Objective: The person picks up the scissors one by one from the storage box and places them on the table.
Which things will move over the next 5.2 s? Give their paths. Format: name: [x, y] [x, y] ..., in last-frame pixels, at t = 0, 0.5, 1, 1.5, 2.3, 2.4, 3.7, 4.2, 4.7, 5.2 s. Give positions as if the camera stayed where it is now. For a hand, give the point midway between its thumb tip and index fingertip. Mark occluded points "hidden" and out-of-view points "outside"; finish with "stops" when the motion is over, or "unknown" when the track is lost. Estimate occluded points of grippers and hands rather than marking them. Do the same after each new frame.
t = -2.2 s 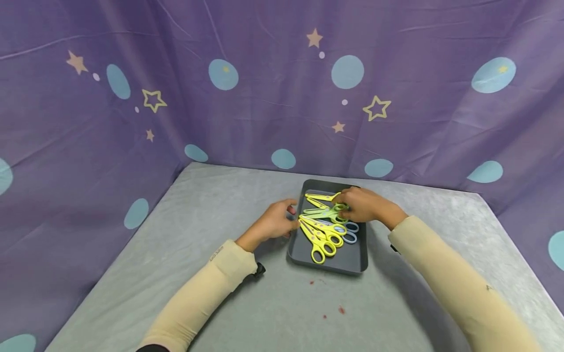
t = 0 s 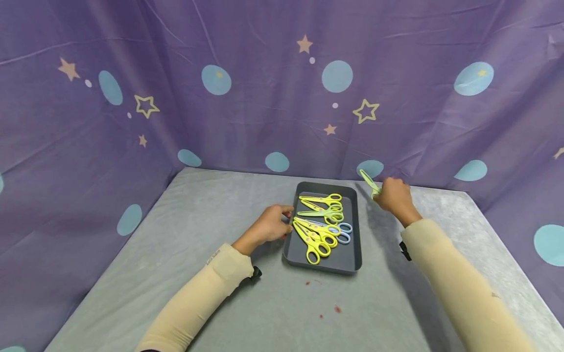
light green scissors: [373, 186] [377, 199] stops
light green scissors: [323, 214] [323, 214] [323, 214] [323, 214] [323, 214] [323, 214] [322, 215] [322, 214] [326, 208] [344, 194]
right hand: [374, 197] [374, 206] [374, 208] [360, 196] [337, 201] [334, 203] [323, 217] [320, 216] [326, 209] [344, 199]

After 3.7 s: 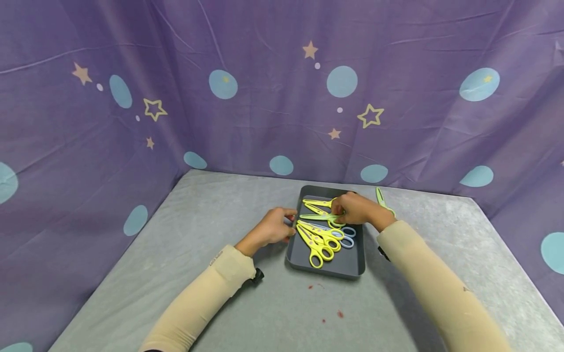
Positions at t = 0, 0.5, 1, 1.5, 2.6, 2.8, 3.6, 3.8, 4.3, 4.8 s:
light green scissors: [325, 218] [325, 218] [329, 212] [348, 199] [404, 196] [406, 200] [402, 207] stops
right hand: [327, 220] [323, 219] [329, 213] [348, 202] [401, 202] [404, 207] [400, 214] [400, 215] [386, 205] [362, 211]

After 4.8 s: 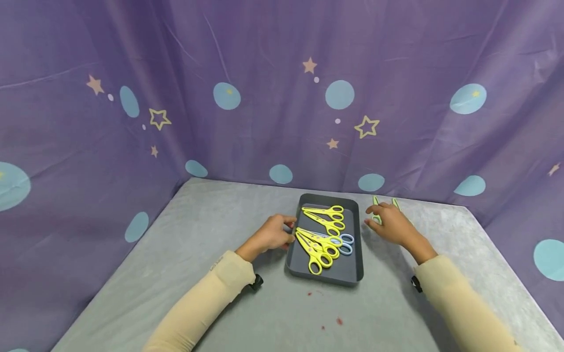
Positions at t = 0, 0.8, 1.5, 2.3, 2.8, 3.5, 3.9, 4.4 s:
yellow scissors: [322, 240] [322, 240] [319, 239] [319, 238] [322, 225] [352, 207] [377, 201] [407, 196]
right hand: [359, 218] [321, 235] [315, 244] [316, 247] [319, 238] [347, 218] [371, 210] [398, 205]

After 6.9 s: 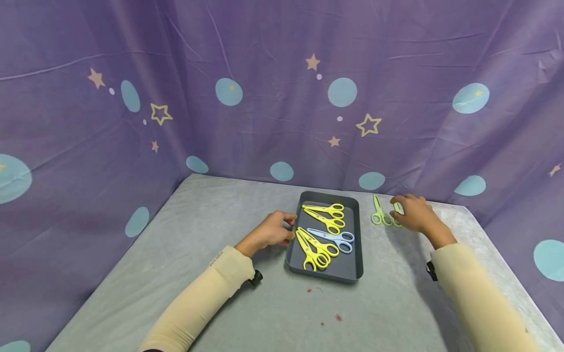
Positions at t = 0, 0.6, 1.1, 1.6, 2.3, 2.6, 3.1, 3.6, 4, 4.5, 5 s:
light blue scissors: [333, 238] [333, 238] [333, 238] [333, 238] [330, 236] [330, 236] [329, 231] [333, 212] [350, 201] [376, 190] [404, 189]
right hand: [384, 208] [358, 216] [340, 232] [330, 242] [328, 246] [329, 247] [328, 242] [333, 224] [346, 213] [369, 202] [396, 201]

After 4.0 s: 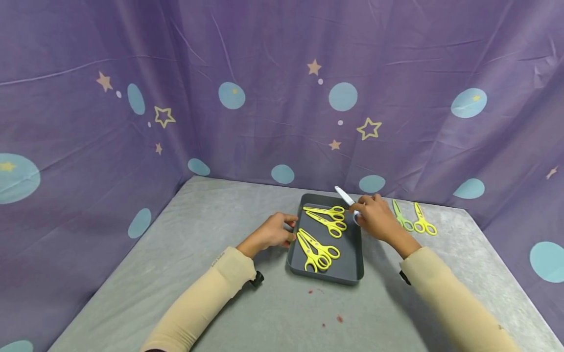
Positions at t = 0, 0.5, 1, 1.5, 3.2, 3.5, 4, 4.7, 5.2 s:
light blue scissors: [351, 202] [377, 192] [404, 191] [427, 198] [439, 218] [443, 224] stops
right hand: [347, 215] [369, 204] [396, 203] [418, 209] [436, 229] [430, 222] [402, 216] [362, 224] [340, 232]

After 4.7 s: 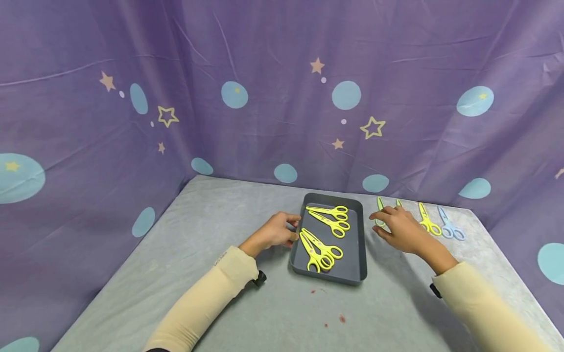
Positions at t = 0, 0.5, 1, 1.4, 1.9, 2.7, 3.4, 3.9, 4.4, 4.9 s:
yellow scissors: [324, 248] [324, 248] [324, 248] [321, 246] [321, 247] [323, 242] [336, 221] [363, 211] [385, 216] [388, 235]
right hand: [365, 224] [343, 232] [326, 243] [316, 251] [316, 254] [319, 251] [334, 234] [355, 224] [374, 229] [378, 247]

